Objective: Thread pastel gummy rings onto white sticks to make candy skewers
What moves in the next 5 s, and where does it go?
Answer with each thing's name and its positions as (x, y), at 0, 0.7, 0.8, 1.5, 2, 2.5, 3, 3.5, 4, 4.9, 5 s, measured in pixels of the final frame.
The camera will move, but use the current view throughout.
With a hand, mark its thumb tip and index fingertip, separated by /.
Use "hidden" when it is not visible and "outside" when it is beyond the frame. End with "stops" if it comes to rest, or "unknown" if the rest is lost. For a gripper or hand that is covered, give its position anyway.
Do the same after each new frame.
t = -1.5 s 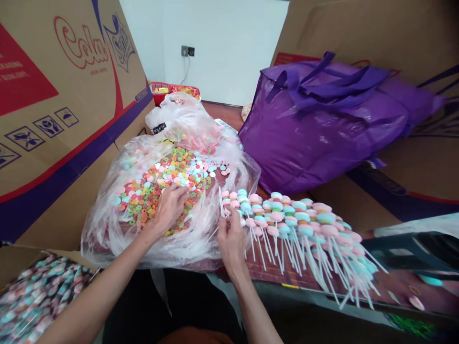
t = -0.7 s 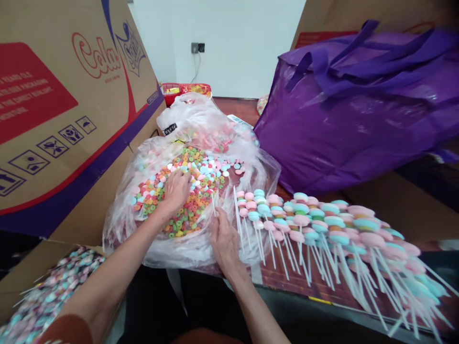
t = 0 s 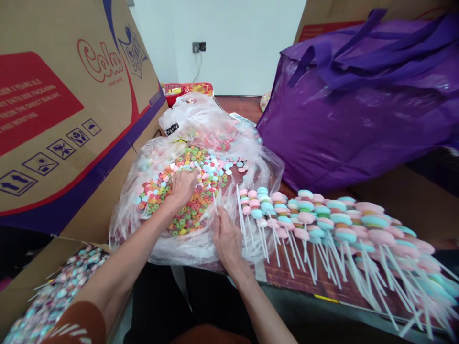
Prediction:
white stick with pastel candies: (215, 204) (214, 204) (214, 204) (213, 203) (214, 203) (197, 213) (189, 220) (201, 218) (212, 214) (200, 216) (197, 218)
pale blue candy disc: hidden hidden hidden hidden (200, 182) (187, 197) (183, 206) (201, 216) (212, 214) (201, 217) (197, 218)
left hand: (196, 180)/(200, 176) (186, 196)/(188, 187) (183, 195)/(186, 188) (200, 179)/(201, 177) (196, 186)/(202, 178) (192, 197)/(190, 191) (185, 208)/(186, 200) (198, 217)/(205, 209) (200, 200)/(207, 202) (194, 202)/(193, 199) (193, 203)/(193, 200)
right hand: (219, 217)/(217, 207) (218, 217)/(214, 210) (218, 217)/(214, 210) (218, 218)/(214, 210) (218, 218)/(213, 211) (204, 226)/(197, 221) (194, 229)/(189, 232) (204, 222)/(201, 230) (213, 223)/(209, 227) (204, 228)/(198, 225) (203, 229)/(197, 226)

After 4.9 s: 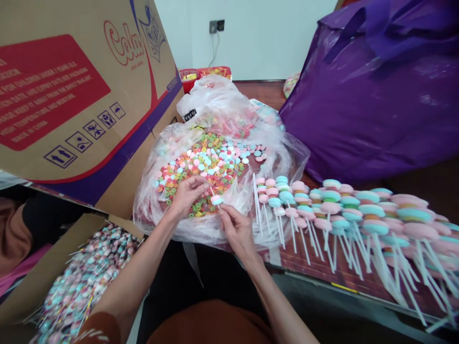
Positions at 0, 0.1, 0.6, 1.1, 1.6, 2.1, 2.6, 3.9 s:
white stick with pastel candies: (216, 200) (213, 202) (210, 205) (205, 205) (208, 210) (219, 202) (219, 201) (213, 202)
pale blue candy disc: (217, 201) (213, 202) (210, 206) (205, 205) (209, 213) (220, 204) (220, 204) (214, 203)
orange gummy ring: (208, 184) (206, 186) (201, 190) (198, 194) (206, 208) (219, 200) (219, 199) (212, 198)
left hand: (211, 186)/(209, 184) (210, 186)/(209, 184) (204, 191)/(202, 186) (200, 192)/(198, 187) (209, 205)/(204, 201) (193, 184)/(201, 182) (211, 172)/(213, 175) (204, 188)/(208, 182)
right hand: (220, 211)/(214, 209) (219, 212)/(212, 210) (215, 216)/(209, 214) (212, 215)/(209, 222) (211, 216)/(207, 221) (223, 210)/(223, 221) (223, 210)/(221, 219) (217, 209)/(214, 216)

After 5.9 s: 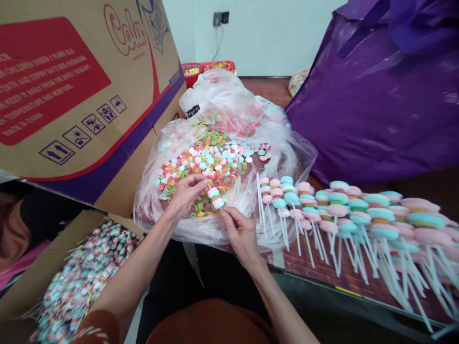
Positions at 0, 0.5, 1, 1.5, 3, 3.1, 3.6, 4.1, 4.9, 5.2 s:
small gummy ring: (207, 181) (205, 181) (203, 185) (205, 189) (219, 190) (218, 190) (219, 189) (219, 189) (216, 190) (212, 190)
pink candy disc: hidden hidden hidden hidden hidden hidden hidden (215, 164) (207, 186) (202, 182)
left hand: (210, 181)/(208, 181) (205, 181)/(207, 181) (206, 183)/(206, 181) (209, 186)/(206, 182) (210, 160)/(217, 156) (210, 159)/(215, 156) (214, 167)/(217, 162) (214, 166)/(219, 160) (212, 188)/(211, 181) (207, 183)/(204, 178)
right hand: (224, 212)/(217, 212) (221, 212)/(216, 213) (218, 214)/(213, 217) (217, 214)/(214, 222) (227, 209)/(224, 218) (227, 209)/(224, 218) (226, 209)/(223, 217) (228, 208)/(224, 217) (224, 210)/(221, 217) (222, 212)/(217, 216)

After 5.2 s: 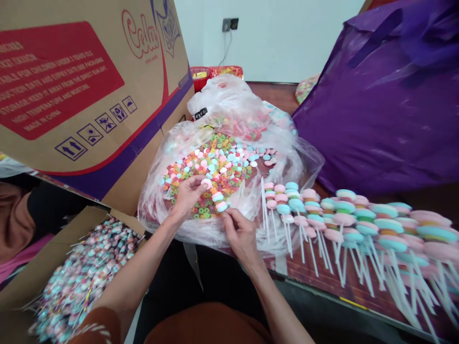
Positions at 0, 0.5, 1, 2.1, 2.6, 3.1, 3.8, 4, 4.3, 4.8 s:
white stick with pastel candies: (220, 204) (218, 202) (217, 203) (318, 205) (310, 205) stops
white stick with pastel candies: hidden hidden hidden hidden (263, 191) (263, 189) (232, 197) (231, 197) (230, 198) (229, 202)
pale blue candy disc: hidden hidden hidden hidden hidden hidden (210, 190) (203, 188) stops
left hand: (212, 185)/(208, 180) (212, 188)/(211, 179) (210, 189)/(213, 183) (199, 184)/(199, 179) (206, 178)/(212, 175) (201, 168)/(205, 168) (214, 187)/(211, 190) (207, 187)/(206, 187) (199, 186)/(199, 185) (201, 188)/(204, 181)
right hand: (225, 215)/(220, 218) (223, 214)/(219, 219) (222, 214)/(222, 224) (320, 219)/(313, 218) (267, 207)/(263, 206) (260, 208)/(256, 197) (241, 212)/(234, 207) (240, 212)/(233, 207) (239, 212)/(232, 209) (234, 215)/(233, 223)

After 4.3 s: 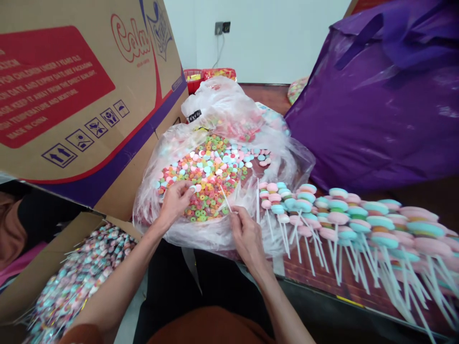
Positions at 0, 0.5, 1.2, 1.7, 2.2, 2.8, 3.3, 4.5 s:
white stick with pastel candies: (226, 200) (225, 204) (207, 210) (205, 212) (225, 206) (225, 204) (224, 205) (214, 204)
pale blue candy disc: (196, 188) (197, 188) (198, 195) (197, 199) (223, 201) (224, 201) (223, 201) (212, 201)
left hand: (195, 189)/(195, 188) (197, 191)/(200, 183) (199, 198)/(202, 190) (196, 201)/(199, 193) (204, 187)/(210, 183) (206, 184)/(212, 183) (211, 187)/(215, 189) (208, 190)/(207, 186)
right hand: (235, 214)/(228, 211) (230, 217)/(229, 226) (216, 222)/(207, 217) (210, 222)/(201, 214) (228, 217)/(222, 211) (229, 218)/(223, 212) (228, 218)/(222, 212) (219, 219)/(212, 210)

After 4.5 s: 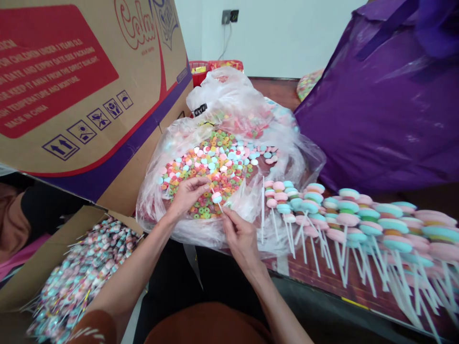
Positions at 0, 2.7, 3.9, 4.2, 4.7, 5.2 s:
white stick with pastel candies: (218, 202) (227, 200) (217, 204) (218, 205) (226, 205) (237, 197)
pale blue candy disc: (217, 198) (228, 202) (218, 205) (219, 206) (226, 206) (238, 199)
orange gummy ring: (210, 184) (226, 196) (215, 199) (216, 200) (225, 201) (238, 194)
light blue candy disc: hidden hidden (206, 183) (209, 189) (223, 196) (236, 188)
left hand: (212, 187)/(211, 183) (230, 158)/(235, 157) (209, 186)/(206, 179) (209, 192)/(212, 186) (221, 199)/(227, 193) (224, 180)/(227, 185)
right hand: (224, 217)/(216, 207) (233, 209)/(225, 214) (222, 213)/(215, 216) (223, 212)/(219, 219) (229, 210)/(227, 220) (240, 207)/(236, 215)

